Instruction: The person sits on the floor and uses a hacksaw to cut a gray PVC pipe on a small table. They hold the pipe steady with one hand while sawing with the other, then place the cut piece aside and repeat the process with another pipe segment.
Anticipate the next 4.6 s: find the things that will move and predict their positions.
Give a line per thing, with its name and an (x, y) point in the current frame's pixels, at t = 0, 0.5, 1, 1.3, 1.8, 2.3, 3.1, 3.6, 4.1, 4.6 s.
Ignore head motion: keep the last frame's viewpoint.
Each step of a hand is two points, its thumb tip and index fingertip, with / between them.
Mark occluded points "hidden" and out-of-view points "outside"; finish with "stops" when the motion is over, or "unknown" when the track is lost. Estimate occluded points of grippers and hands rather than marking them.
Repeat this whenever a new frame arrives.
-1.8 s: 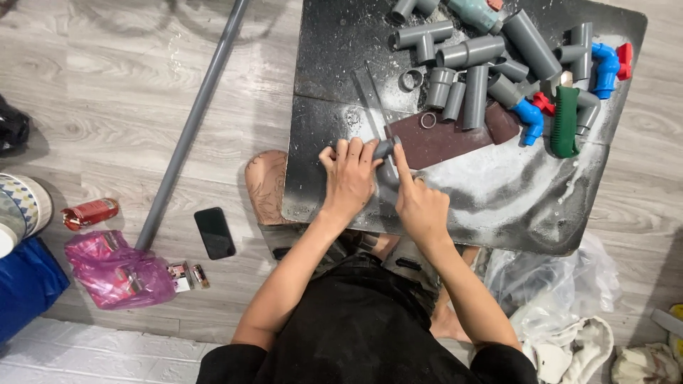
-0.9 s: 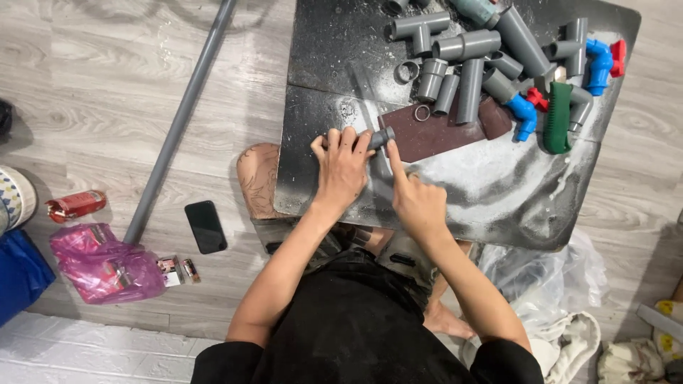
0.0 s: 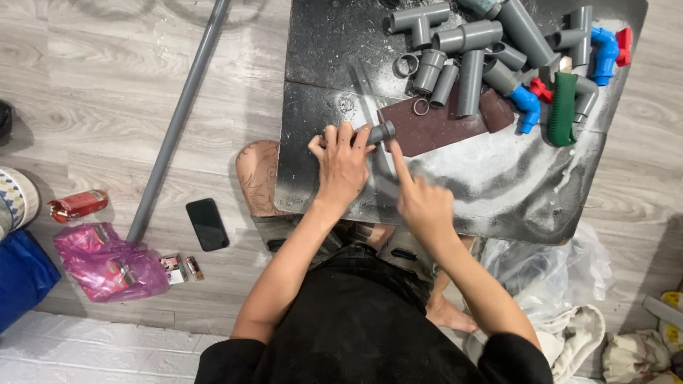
hacksaw blade: (382, 122) (398, 155) (399, 158) (398, 156) (402, 163) (389, 133) (403, 145) (443, 163) (447, 180) (436, 166)
short gray PVC pipe: (371, 134) (372, 136) (373, 135) (372, 135) (371, 135) (372, 133) (385, 148) (433, 169) (439, 186) (424, 171)
left hand: (374, 142)/(368, 127) (374, 143)/(369, 129) (374, 142)/(369, 128) (374, 141)/(369, 127) (375, 142)/(369, 129) (377, 141)/(370, 127) (385, 152)/(374, 135) (441, 179)/(430, 155) (448, 193)/(430, 178) (433, 179)/(413, 166)
right hand: (409, 185)/(390, 143) (425, 212)/(405, 172) (425, 211)/(404, 174) (422, 214)/(402, 175) (423, 214)/(407, 178) (414, 190)/(398, 152) (420, 202)/(425, 185) (448, 229)/(450, 225) (455, 241)/(456, 241) (459, 219)/(461, 227)

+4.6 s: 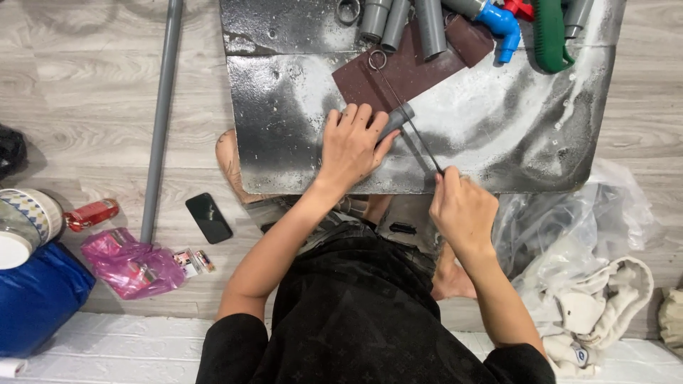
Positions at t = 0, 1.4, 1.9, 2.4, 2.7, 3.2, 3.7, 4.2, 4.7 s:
hacksaw blade: (408, 117) (405, 135) (410, 149) (408, 136) (413, 151) (415, 152) (398, 124) (401, 129) (405, 140)
short gray PVC pipe: (388, 124) (382, 138) (379, 138) (377, 130) (379, 135) stops
left hand: (399, 131)/(377, 119) (393, 141)/(375, 129) (389, 141)/(372, 132) (385, 135)/(369, 129) (388, 137)/(370, 130) (389, 143)/(373, 132) stops
right hand: (441, 174)/(447, 183) (421, 200)/(428, 208) (427, 214)/(438, 221) (431, 195)/(441, 205) (437, 213)/(445, 224) (438, 209)/(449, 222) (420, 186)/(434, 198) (423, 199)/(434, 207) (433, 207)/(443, 220)

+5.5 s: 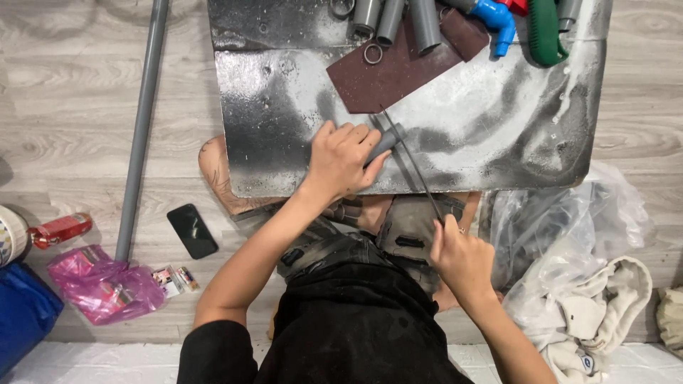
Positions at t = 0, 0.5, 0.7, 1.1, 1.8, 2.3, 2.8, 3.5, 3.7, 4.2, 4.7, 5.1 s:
hacksaw blade: (411, 160) (397, 137) (408, 159) (407, 162) (402, 160) (403, 154) (399, 144) (395, 141) (408, 174) (400, 144) (400, 150) (402, 158)
right hand: (438, 224)/(449, 236) (427, 197)/(438, 208) (431, 219)/(441, 229) (433, 225)/(444, 234) (422, 223)/(435, 233) (428, 214)/(440, 219) (417, 206)/(429, 216) (416, 201)/(426, 208) (428, 235)/(438, 245) (423, 203)/(435, 214) (416, 213)/(427, 225) (422, 222)/(433, 234)

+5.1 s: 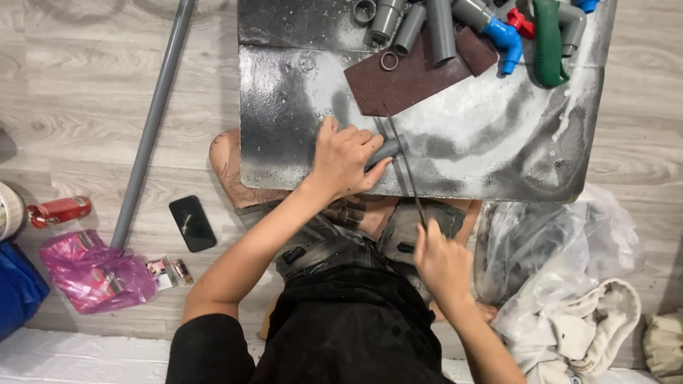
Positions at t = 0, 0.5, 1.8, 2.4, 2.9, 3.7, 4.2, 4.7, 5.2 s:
hacksaw blade: (404, 164) (409, 170) (398, 160) (396, 154) (406, 179) (406, 185) (399, 172) (386, 146) (390, 152)
short gray PVC pipe: (380, 155) (377, 149) (367, 153) stops
left hand: (389, 155)/(375, 146) (386, 152)/(372, 143) (376, 155)/(362, 146) (382, 156)/(365, 147) (379, 159)/(365, 149) (375, 156)/(362, 147) (376, 162)/(362, 153) (378, 164)/(365, 152) (375, 158)/(361, 148)
right hand: (419, 226)/(430, 239) (425, 229)/(435, 238) (423, 221)/(431, 228) (418, 219)/(430, 224) (426, 237)/(436, 245) (426, 238)/(438, 254) (422, 229)/(433, 240) (408, 207)/(421, 218) (409, 213)/(421, 224)

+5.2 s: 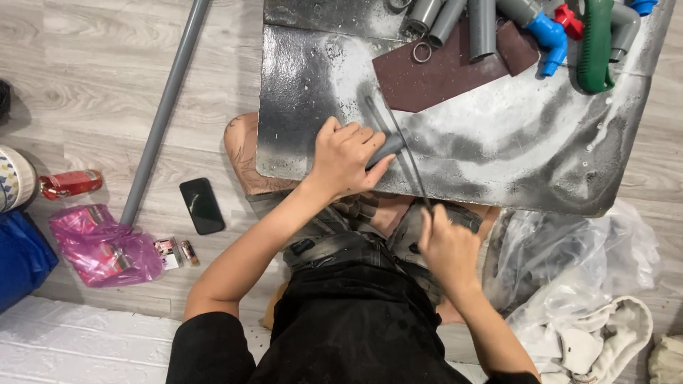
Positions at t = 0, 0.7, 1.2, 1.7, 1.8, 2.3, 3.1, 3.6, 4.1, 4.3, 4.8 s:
hacksaw blade: (406, 147) (419, 185) (409, 145) (424, 146) (420, 146) (403, 118) (617, 90) (606, 86) (628, 93) (618, 90) (605, 89)
short gray PVC pipe: (383, 150) (384, 155) (386, 159) (394, 157) (390, 156) (372, 128) (611, 73) (594, 79) (608, 92) (599, 89) (585, 97)
left hand: (393, 153)/(378, 142) (395, 158)/(379, 147) (401, 164)/(384, 149) (411, 163)/(388, 148) (406, 161)/(387, 144) (385, 137)/(368, 116) (407, 217)/(429, 167) (145, 58)/(127, 91) (476, 213)/(501, 166) (461, 203)/(487, 159) (187, 81)/(167, 67)
right hand: (421, 212)/(433, 224) (435, 242)/(444, 258) (426, 210)/(439, 223) (431, 211)/(441, 221) (429, 213)/(439, 223) (419, 191)/(431, 201) (561, 172)/(535, 184) (550, 169)/(527, 182) (568, 176)/(533, 185) (558, 173)/(526, 185) (548, 175)/(518, 186)

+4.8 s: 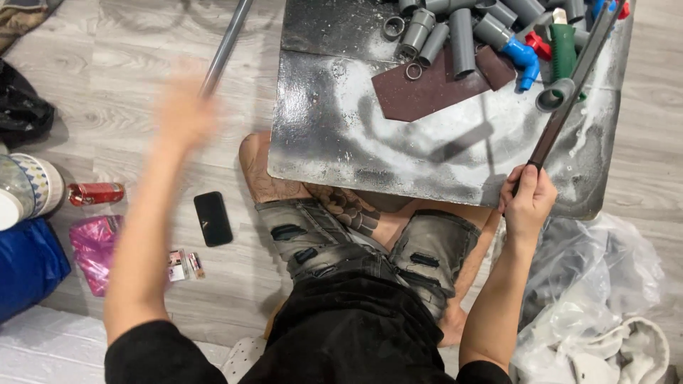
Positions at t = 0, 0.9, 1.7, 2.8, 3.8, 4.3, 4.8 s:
hacksaw blade: (572, 87) (577, 88) (570, 94) (568, 81) (383, 122) (377, 113) (377, 114)
short gray PVC pipe: (556, 95) (556, 102) (551, 109) (546, 88) (361, 122) stops
left hand: (219, 92)/(204, 82) (195, 56)/(178, 49) (176, 31)/(150, 36) (204, 43)/(208, 24) (369, 126)/(358, 114) stops
right hand: (534, 167)/(508, 180) (532, 170)/(513, 181) (525, 175)/(508, 185) (525, 160)/(509, 173) (406, 181)/(414, 179) (401, 188)/(392, 159) (400, 187)/(390, 160)

